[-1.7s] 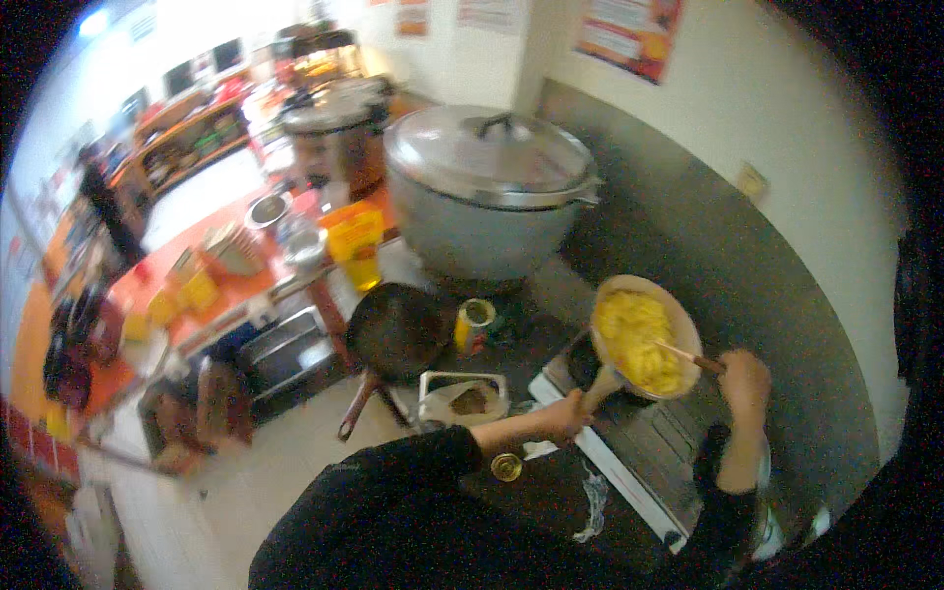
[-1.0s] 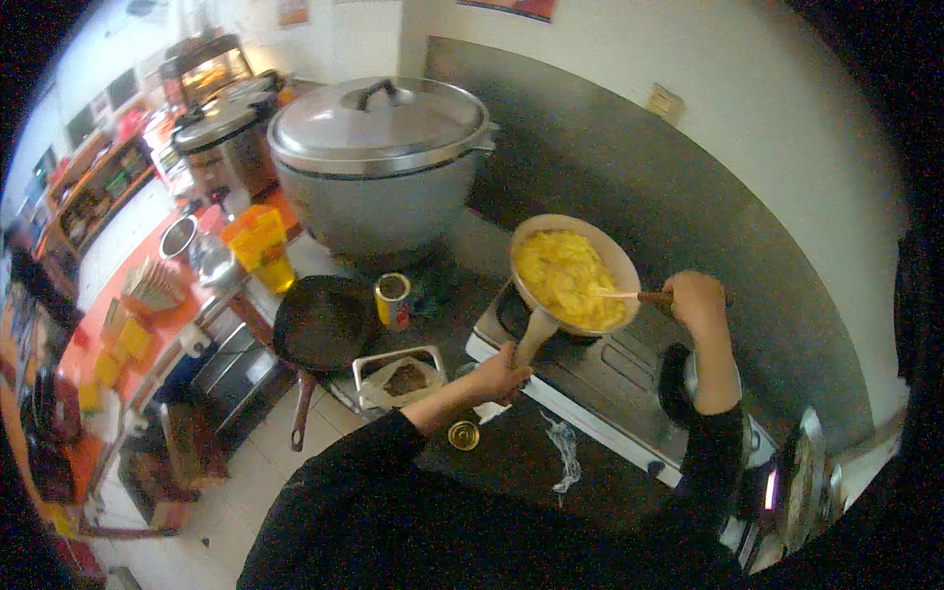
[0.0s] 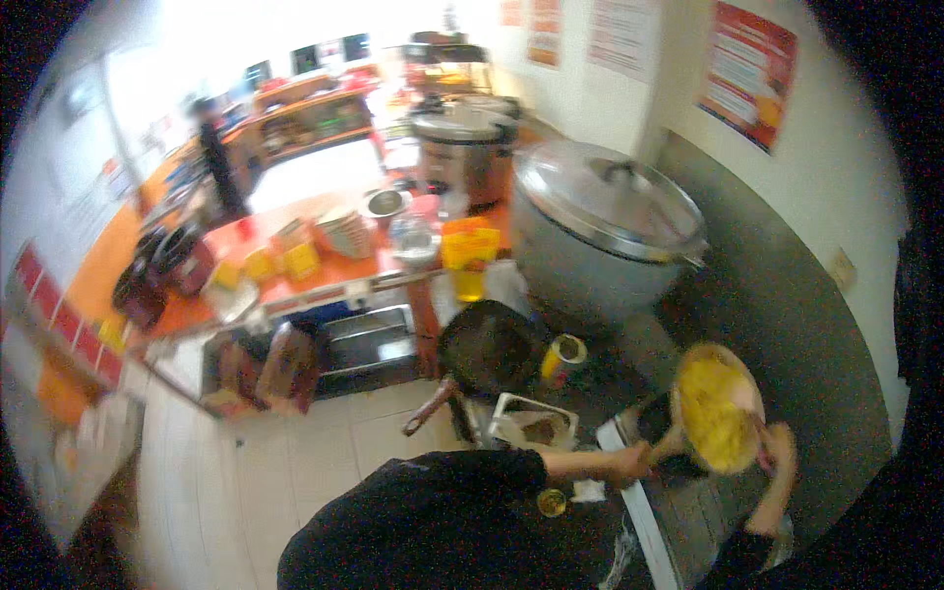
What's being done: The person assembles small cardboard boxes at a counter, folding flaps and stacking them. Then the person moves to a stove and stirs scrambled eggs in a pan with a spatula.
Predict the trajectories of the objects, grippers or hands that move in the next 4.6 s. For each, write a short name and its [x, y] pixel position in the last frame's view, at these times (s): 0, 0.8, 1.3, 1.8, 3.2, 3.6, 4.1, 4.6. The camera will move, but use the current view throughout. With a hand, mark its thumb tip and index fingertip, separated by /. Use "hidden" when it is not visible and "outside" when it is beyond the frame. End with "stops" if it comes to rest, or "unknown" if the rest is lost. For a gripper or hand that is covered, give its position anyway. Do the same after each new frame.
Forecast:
pink spatula with wooden handle: [754, 420] [736, 416] [750, 405] [736, 393] [712, 407] [749, 437] [725, 416] [747, 402]
left hand: [648, 472]/[647, 452] [646, 466]/[643, 448] [650, 449]/[649, 445] [649, 453]/[645, 452] [632, 461]/[635, 436] stops
right hand: [754, 425]/[763, 430] [758, 429]/[760, 425] [758, 404]/[770, 408] [748, 400]/[755, 401] [728, 426]/[730, 423] [767, 435]/[768, 432] [733, 424]/[734, 423] [764, 416]/[768, 413]

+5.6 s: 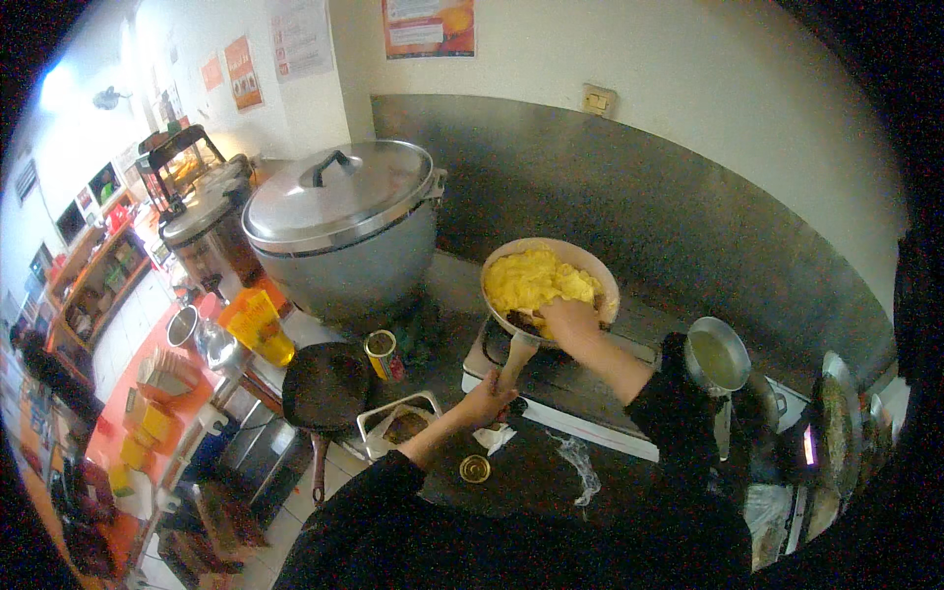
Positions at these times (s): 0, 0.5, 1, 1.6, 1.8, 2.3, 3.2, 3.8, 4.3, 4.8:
pink spatula with wooden handle: [537, 314] [578, 276] [584, 303] [554, 276] [579, 273] [594, 282] [558, 289] [554, 318] [579, 294] [534, 301]
right hand: [551, 317]/[555, 316] [583, 272]/[592, 276] [605, 303]/[611, 305] [572, 287]/[572, 291] [588, 272]/[591, 277] [606, 285]/[614, 279] [586, 299]/[583, 291] [576, 317]/[580, 313] [593, 291]/[601, 292] [553, 306]/[554, 304]

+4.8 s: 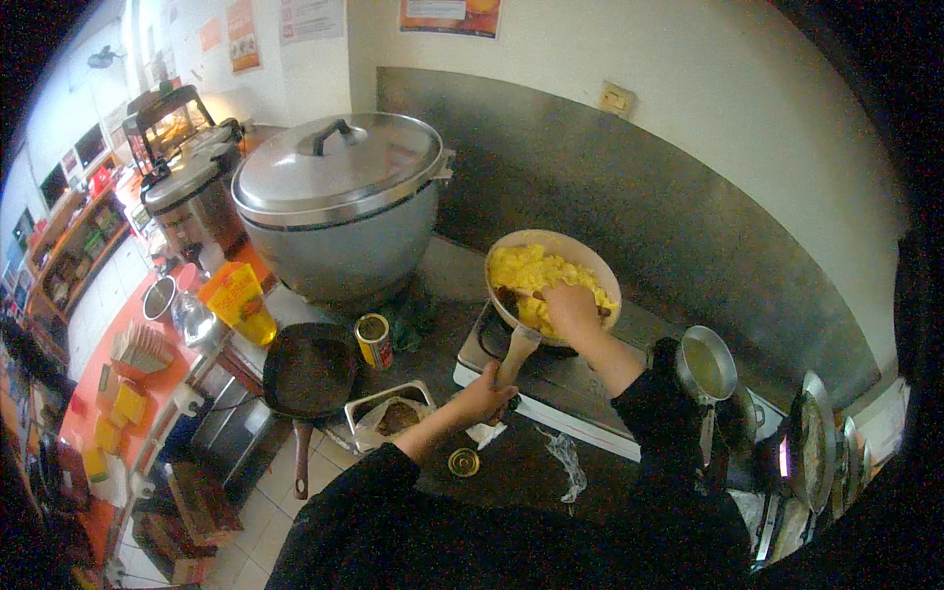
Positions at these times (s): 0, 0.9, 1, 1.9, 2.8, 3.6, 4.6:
pink spatula with wooden handle: [535, 295] [573, 286] [588, 290] [615, 267] [547, 284] [590, 322] [570, 268]
right hand: [555, 301]/[555, 299] [590, 279]/[595, 278] [612, 283]/[617, 283] [629, 269]/[634, 267] [567, 289]/[568, 288] [607, 325]/[611, 325] [593, 274]/[601, 266]

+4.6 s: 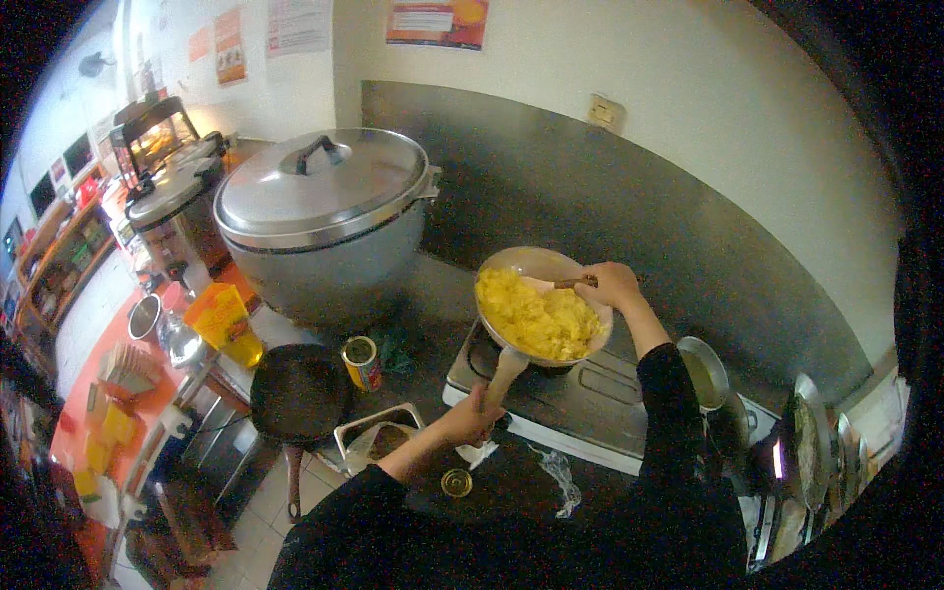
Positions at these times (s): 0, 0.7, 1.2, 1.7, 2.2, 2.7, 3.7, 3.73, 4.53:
pink spatula with wooden handle: [558, 285] [543, 333] [583, 293] [584, 292] [572, 292] [557, 276] [554, 324] [557, 322] [603, 349]
right hand: [581, 290]/[589, 281] [566, 332]/[564, 330] [599, 292]/[606, 295] [599, 293]/[607, 292] [586, 299]/[598, 291] [562, 273]/[566, 272] [579, 319]/[582, 312] [579, 318]/[581, 312] [610, 385]/[619, 373]

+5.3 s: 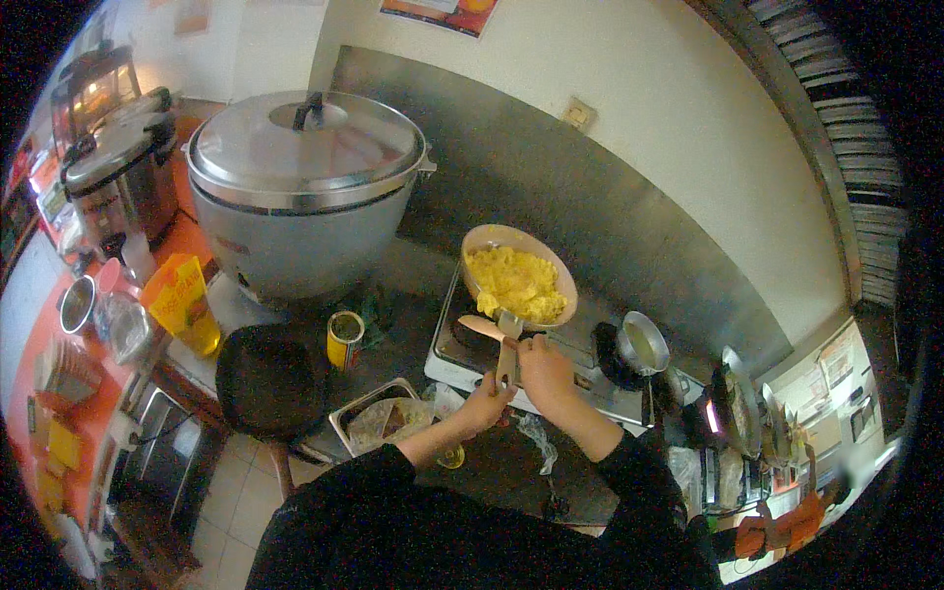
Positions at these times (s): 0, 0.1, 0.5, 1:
pink spatula with wooden handle: [501, 336] [499, 333] [549, 314] [560, 313]
left hand: [515, 388]/[504, 376] [516, 389]/[505, 381] [515, 389]/[501, 379] [503, 370]/[496, 370]
right hand: [528, 365]/[529, 349] [524, 363]/[525, 346] [557, 350]/[562, 338] [577, 300]/[577, 299]

